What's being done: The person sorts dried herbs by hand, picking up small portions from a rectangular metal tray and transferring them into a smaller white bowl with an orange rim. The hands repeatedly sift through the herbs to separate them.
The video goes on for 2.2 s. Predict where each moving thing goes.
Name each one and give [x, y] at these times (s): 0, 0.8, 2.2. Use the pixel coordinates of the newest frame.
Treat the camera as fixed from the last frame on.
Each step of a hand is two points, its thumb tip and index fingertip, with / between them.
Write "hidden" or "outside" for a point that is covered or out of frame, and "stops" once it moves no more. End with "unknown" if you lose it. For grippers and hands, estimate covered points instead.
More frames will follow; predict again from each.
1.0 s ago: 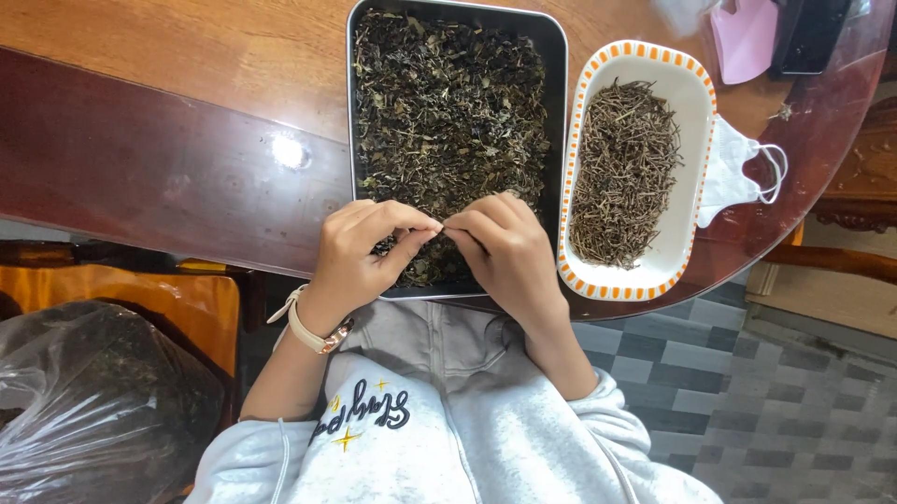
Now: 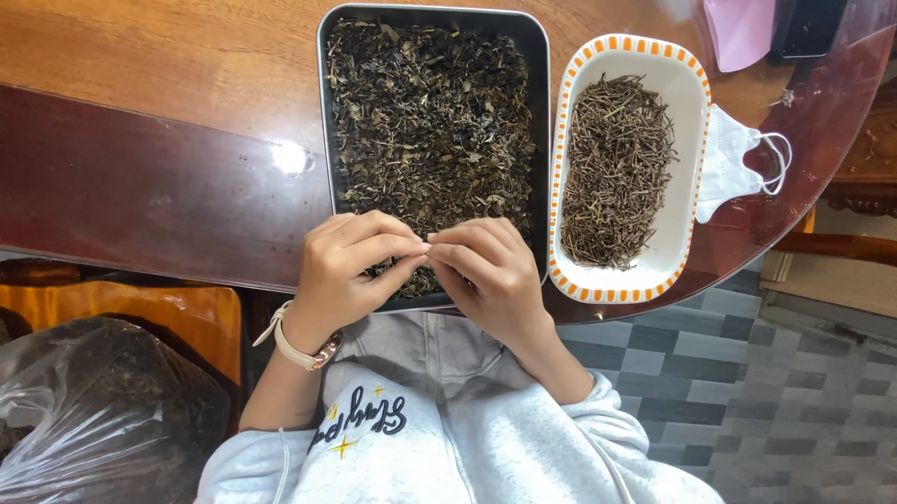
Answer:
small dried herb sprig: [426, 248] [411, 227] [422, 239]
left hand: [424, 244]/[424, 256] [408, 233]/[404, 238] [418, 241]/[415, 242]
right hand: [435, 248]/[429, 258] [422, 225]/[425, 231] [431, 233]/[428, 234]

